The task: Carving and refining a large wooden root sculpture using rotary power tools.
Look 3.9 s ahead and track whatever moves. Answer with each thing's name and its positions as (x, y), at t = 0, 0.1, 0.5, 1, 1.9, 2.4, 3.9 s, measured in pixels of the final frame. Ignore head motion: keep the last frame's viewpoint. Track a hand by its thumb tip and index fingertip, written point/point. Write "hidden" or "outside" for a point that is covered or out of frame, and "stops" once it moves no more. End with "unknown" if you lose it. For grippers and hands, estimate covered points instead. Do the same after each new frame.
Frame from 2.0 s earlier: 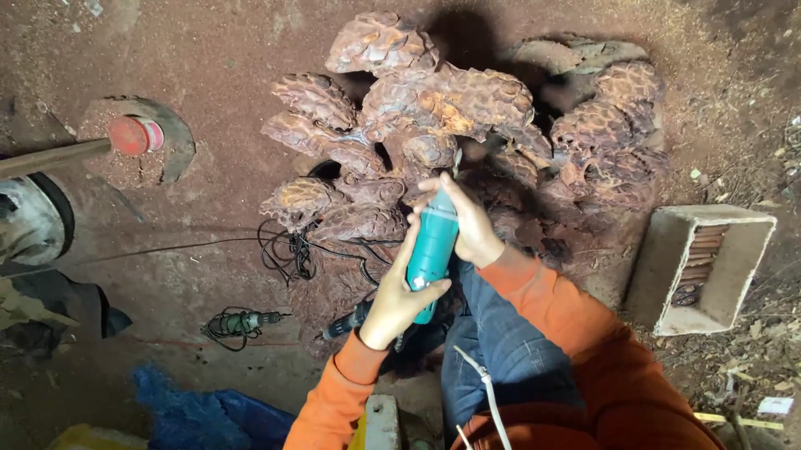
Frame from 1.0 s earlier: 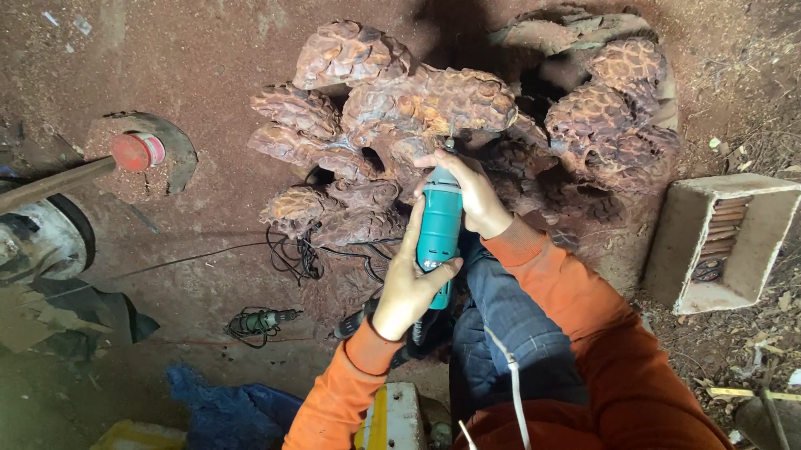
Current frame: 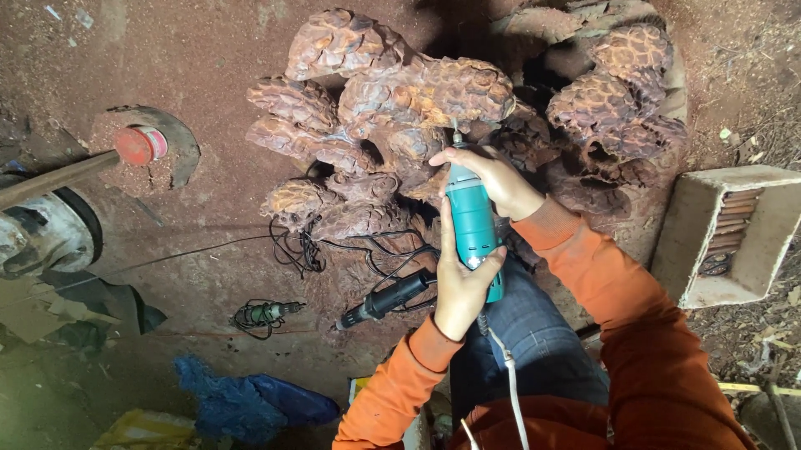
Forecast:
teal rotary die grinder: (472, 219) (476, 219) (487, 218) (498, 214) (463, 232) (454, 220) (389, 199)
left hand: (505, 248)/(442, 197) (511, 248)/(444, 197) (524, 245)/(452, 199) (536, 240)/(463, 195) (487, 269)/(441, 206) (474, 264)/(435, 196) (365, 251)/(386, 168)
right hand: (450, 153)/(432, 164) (453, 154)/(438, 166) (459, 157)/(445, 169) (465, 154)/(453, 167) (460, 169)/(435, 169) (455, 153)/(427, 160) (435, 143)/(398, 142)

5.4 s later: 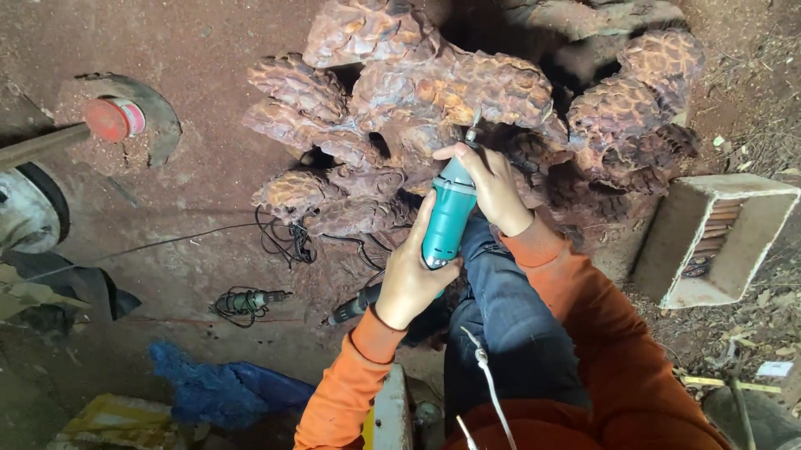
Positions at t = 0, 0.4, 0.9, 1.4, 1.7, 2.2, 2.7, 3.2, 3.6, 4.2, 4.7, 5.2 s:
teal rotary die grinder: (448, 215) (445, 218) (451, 219) (470, 220) (459, 221) (457, 218) (484, 227) (476, 228) (456, 223) (457, 230) (446, 219) (442, 210)
left hand: (466, 260)/(432, 187) (464, 266)/(427, 196) (474, 261)/(431, 196) (489, 266)/(450, 201) (469, 266)/(444, 199) (459, 262)/(443, 198) (502, 270)/(464, 200) (490, 277)/(457, 208) (468, 274)/(438, 201) (476, 282)/(434, 206) (459, 277)/(431, 192) (448, 268)/(434, 178)
right hand: (457, 146)/(430, 154) (446, 154)/(426, 164) (448, 156)/(431, 162) (471, 164)/(455, 166) (471, 163)/(451, 164) (474, 164)/(453, 161) (485, 168)/(461, 166) (481, 167)/(453, 172) (465, 160)/(439, 167) (466, 161)/(438, 172) (463, 147)/(431, 159) (467, 139)/(430, 151)

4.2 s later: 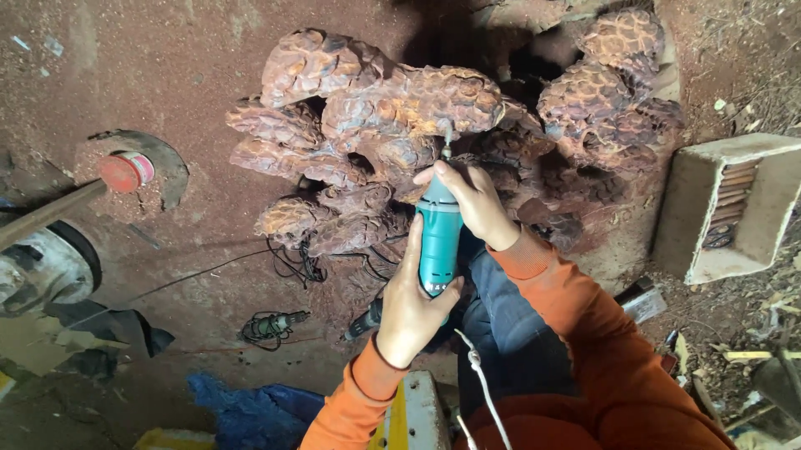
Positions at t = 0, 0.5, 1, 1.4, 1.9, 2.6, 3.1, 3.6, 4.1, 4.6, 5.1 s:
teal rotary die grinder: (439, 235) (425, 226) (420, 217) (434, 227) (444, 233) (471, 234) (462, 229) (448, 237) (491, 248) (514, 237) (518, 231)
left hand: (463, 284)/(414, 214) (444, 282)/(407, 201) (431, 275)/(408, 188) (452, 286)/(414, 202) (475, 279)/(421, 206) (509, 271)/(444, 199) (496, 276)/(436, 203) (472, 285)/(426, 210) (537, 290)/(462, 218) (563, 270)/(471, 214) (572, 260)/(477, 207)
right hand: (439, 167)/(415, 180) (434, 153)/(406, 168) (437, 145)/(405, 161) (435, 155)/(409, 172) (438, 163)/(421, 180) (453, 160)/(444, 178) (449, 159)/(437, 176) (445, 167)/(428, 185) (453, 171)/(447, 192) (467, 175)/(464, 196) (472, 173)/(475, 191)

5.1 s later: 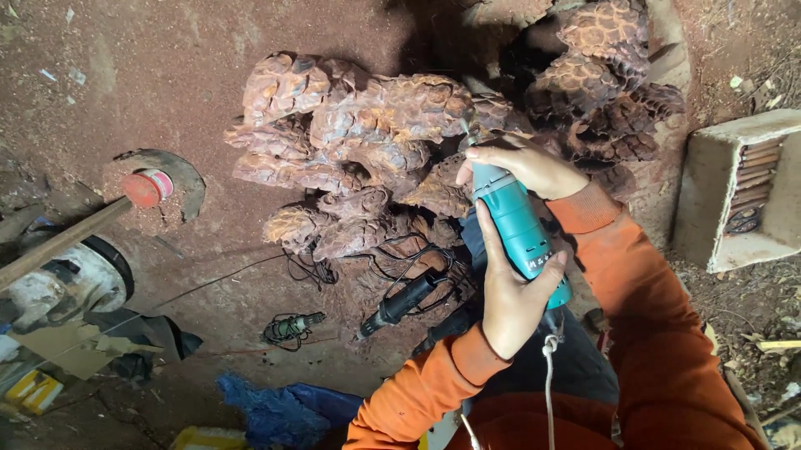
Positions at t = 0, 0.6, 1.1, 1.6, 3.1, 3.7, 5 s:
teal rotary die grinder: (514, 225) (512, 212) (493, 204) (490, 201) (443, 215) (421, 225) (409, 210)
left hand: (568, 254)/(473, 200) (558, 251)/(482, 182) (525, 244)/(470, 181) (522, 243)/(472, 180) (471, 270)/(429, 194) (436, 283)/(400, 199) (400, 270)/(397, 182)
right hand: (467, 166)/(471, 184) (485, 141)/(481, 165) (479, 142)/(478, 158) (479, 140)/(483, 160) (438, 144)/(421, 160) (435, 152)/(410, 168) (447, 148)/(421, 153)

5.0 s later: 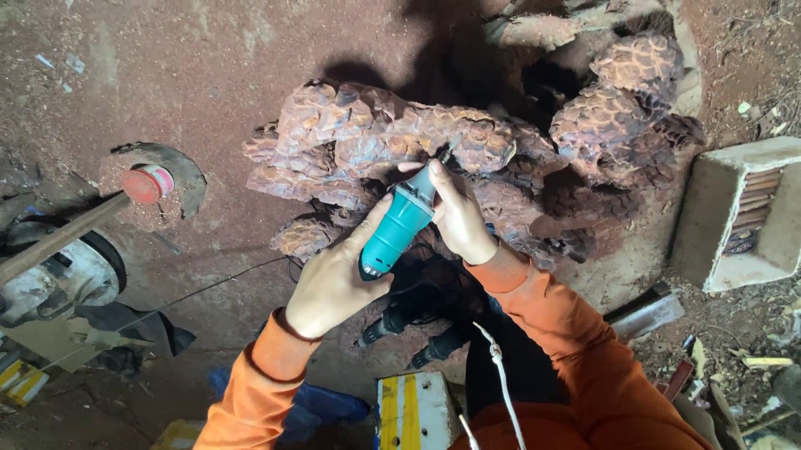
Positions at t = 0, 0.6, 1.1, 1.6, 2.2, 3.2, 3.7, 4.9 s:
teal rotary die grinder: (398, 225) (396, 220) (393, 237) (388, 233) (426, 304) (502, 380) (488, 350) (370, 443)
left hand: (389, 283)/(386, 198) (388, 278)/(383, 193) (397, 291)/(378, 212) (398, 281)/(373, 204) (452, 365)/(405, 296) outside/(497, 422) outside/(443, 414) outside/(406, 413)
right hand: (434, 165)/(409, 170) (427, 155)/(403, 159) (404, 163)/(401, 180) (398, 164)/(387, 180) (417, 242)/(402, 251) (497, 304)/(485, 309) (502, 305)/(475, 300) outside

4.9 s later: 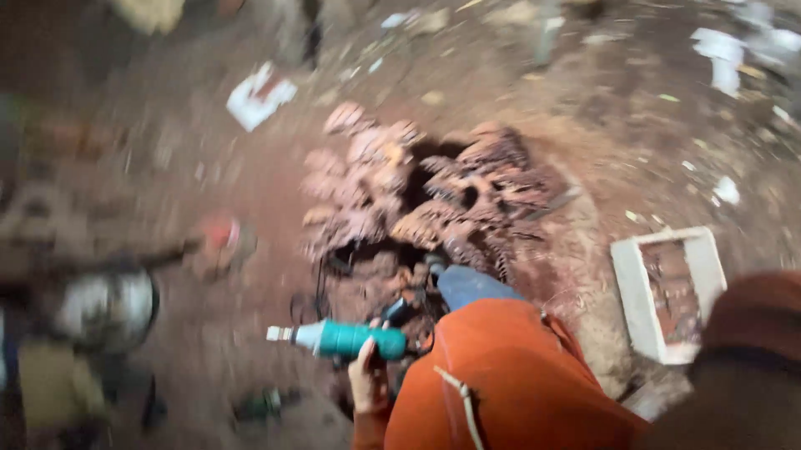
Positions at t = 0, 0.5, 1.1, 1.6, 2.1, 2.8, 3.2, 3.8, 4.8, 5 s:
teal rotary die grinder: (344, 339) (285, 421) outside outside outside (275, 433) (278, 398) (286, 391) (240, 364) (240, 364)
black and grey die grinder: (398, 310) (398, 310) (398, 310) (398, 310) (406, 360) (454, 268) (501, 261) (493, 271) (454, 319) (434, 300)
left hand: (370, 344)/(377, 324) (352, 390)/(348, 382) (360, 441)/(363, 441) (400, 423)/(418, 421) (449, 430)/(447, 427) (376, 394)/(375, 413) (357, 382)/(358, 391) (353, 380)/(359, 398) (361, 364)/(346, 375) (418, 351)/(382, 343)

